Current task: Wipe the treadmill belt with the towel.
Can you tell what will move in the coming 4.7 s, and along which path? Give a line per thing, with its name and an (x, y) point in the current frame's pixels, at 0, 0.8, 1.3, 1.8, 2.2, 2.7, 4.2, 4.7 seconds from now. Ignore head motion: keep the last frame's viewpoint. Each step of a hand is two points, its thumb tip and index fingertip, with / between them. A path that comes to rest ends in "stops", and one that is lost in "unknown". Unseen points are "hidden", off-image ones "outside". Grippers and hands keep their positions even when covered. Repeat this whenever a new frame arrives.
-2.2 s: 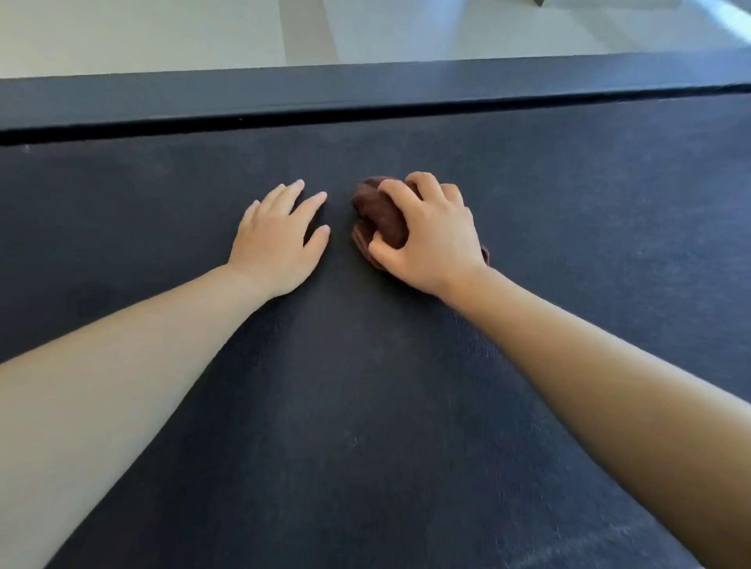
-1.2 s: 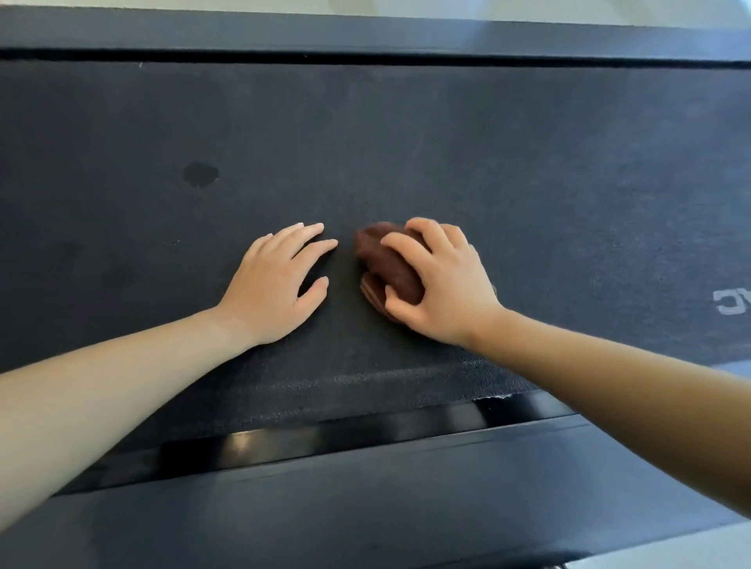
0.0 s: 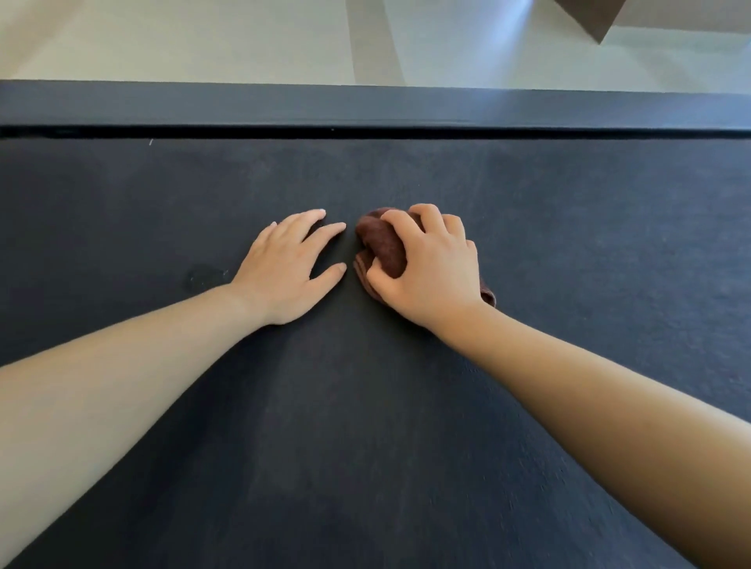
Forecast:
brown towel: (407, 258) (391, 148) (399, 213) (387, 387) (358, 312) (341, 257) (253, 402) (230, 367)
left hand: (342, 265)/(341, 222) (337, 224)/(331, 185) (336, 225)/(329, 186) (276, 381)/(282, 324) (252, 389)/(260, 325) (288, 242)/(292, 204) (180, 341)/(203, 290) (130, 416)/(149, 350)
right hand: (368, 257)/(383, 218) (362, 137)/(378, 114) (365, 215)/(381, 178) (345, 410)/(352, 346) (307, 315)/(331, 265) (300, 254)/(328, 215) (205, 412)/(244, 349) (181, 376)/(213, 319)

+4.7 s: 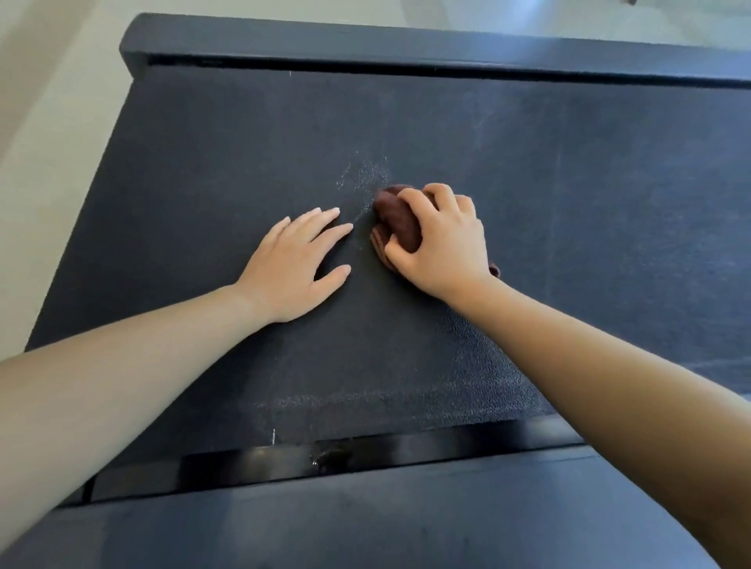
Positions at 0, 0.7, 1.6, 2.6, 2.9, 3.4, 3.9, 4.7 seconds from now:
brown towel: (417, 231) (415, 332) (402, 185) (396, 107) (386, 170) (342, 239) (328, 347) (329, 224)
left hand: (346, 265)/(347, 222) (346, 268)/(347, 222) (348, 175)/(344, 140) (345, 143)/(341, 114) (329, 154)/(328, 127) (268, 254)/(273, 214) (244, 275)/(253, 237) (246, 223)/(244, 184)
right hand: (387, 234)/(399, 198) (382, 343)/(389, 297) (370, 180)/(386, 148) (370, 102)/(384, 75) (355, 170)/(367, 134) (307, 242)/(317, 204) (293, 375)/(299, 315) (291, 225)/(309, 188)

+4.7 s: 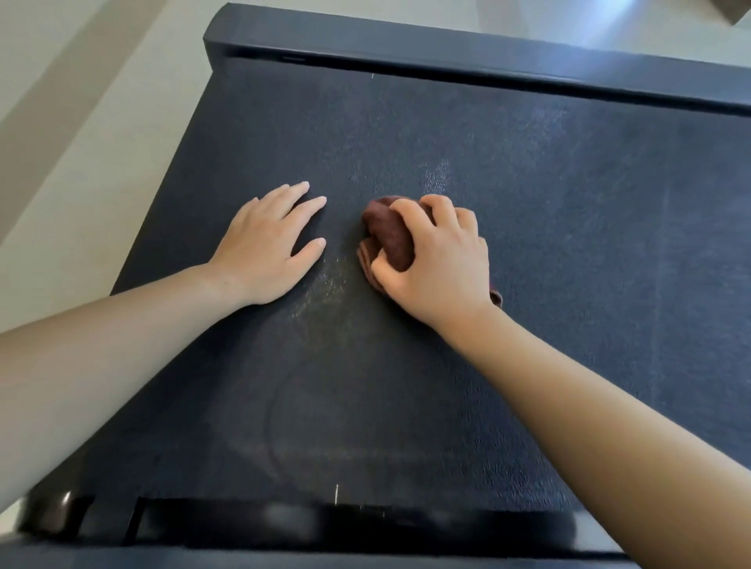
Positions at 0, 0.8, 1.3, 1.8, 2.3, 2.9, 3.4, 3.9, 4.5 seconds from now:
brown towel: (412, 251) (418, 97) (418, 109) (384, 169) (379, 90) (355, 165) (328, 191) (326, 97) (313, 149)
left hand: (319, 237)/(320, 195) (357, 148)/(360, 117) (357, 146)/(360, 115) (298, 139)/(296, 107) (298, 135)/(289, 100) (296, 136)/(289, 102) (248, 147)/(248, 117) stops
right hand: (373, 249)/(393, 208) (392, 84)/(409, 62) (391, 104)/(410, 77) (350, 168)/(371, 140) (346, 75)/(368, 55) (318, 163)/(344, 126) (291, 181)/(318, 154) (297, 85)/(319, 61) (278, 142)/(305, 119)

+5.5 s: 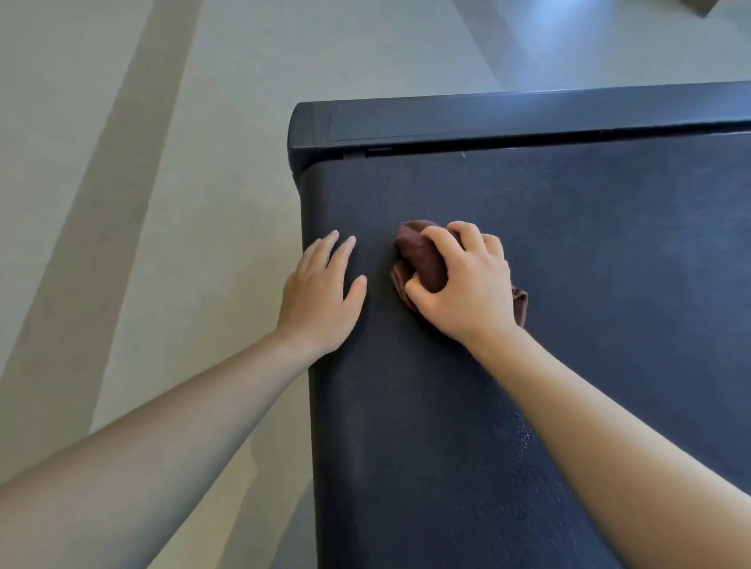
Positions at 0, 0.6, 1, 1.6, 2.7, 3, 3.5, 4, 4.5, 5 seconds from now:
brown towel: (444, 271) (375, 190) (377, 179) (385, 341) (483, 534) (539, 437) (570, 487) (587, 491) outside outside
left hand: (361, 273)/(349, 233) (341, 272)/(327, 228) (338, 272)/(325, 229) (323, 379)/(318, 337) (354, 558)/(343, 479) outside/(415, 508) (491, 489)/(477, 423) (486, 489)/(478, 427) outside/(512, 500) (599, 565)/(599, 491)
right hand: (410, 272)/(423, 232) (344, 182)/(361, 152) (345, 177)/(360, 144) (341, 367)/(346, 314) (464, 559)/(468, 478) (504, 450)/(515, 390) (536, 500)/(536, 431) (553, 501)/(562, 432) outside/(646, 556) outside/(738, 542)

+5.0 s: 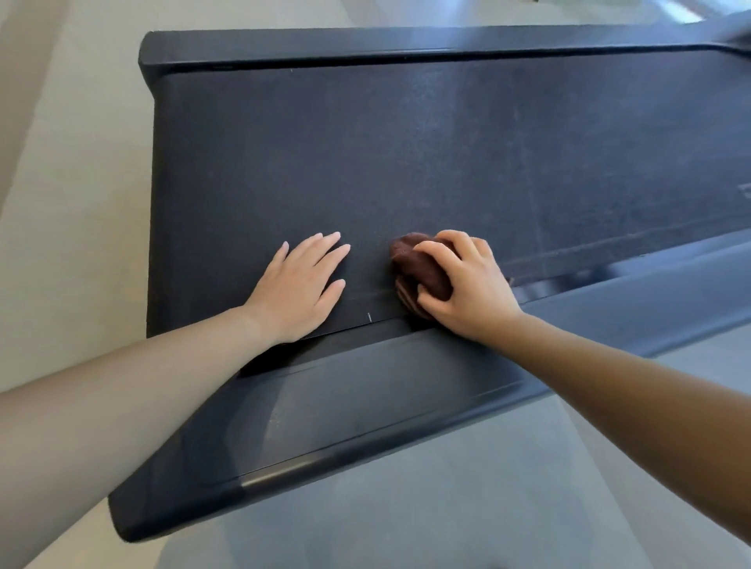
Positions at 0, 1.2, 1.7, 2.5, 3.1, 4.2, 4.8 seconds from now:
brown towel: (433, 276) (83, 307) hidden hidden hidden hidden hidden
left hand: (338, 278)/(345, 243) outside unknown
right hand: (417, 288)/(417, 250) (53, 317)/(45, 284) unknown

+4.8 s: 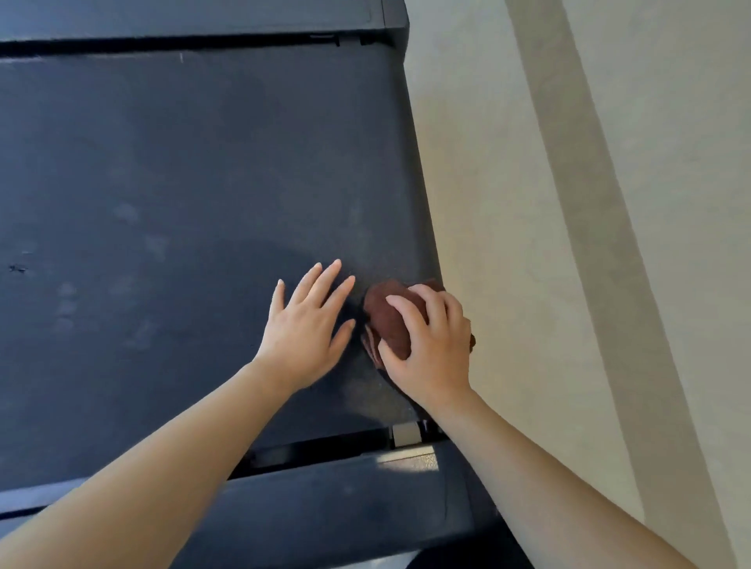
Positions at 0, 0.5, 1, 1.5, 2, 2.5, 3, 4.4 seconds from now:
brown towel: (405, 327) (393, 299) (396, 276) (383, 139) (372, 86) (361, 172) (343, 80) (304, 121)
left hand: (351, 320)/(349, 278) (346, 294)/(327, 245) (328, 222)/(313, 180) (329, 139)/(318, 101) (328, 135)/(313, 100) (290, 146)/(289, 113) (290, 133)/(277, 93) (236, 177)/(219, 133)
right hand: (381, 336)/(390, 300) (383, 305)/(388, 270) (378, 273)/(387, 242) (366, 131)/(377, 100) (356, 81)/(365, 49) (329, 165)/(339, 135) (312, 69)/(323, 41) (271, 108)/(287, 79)

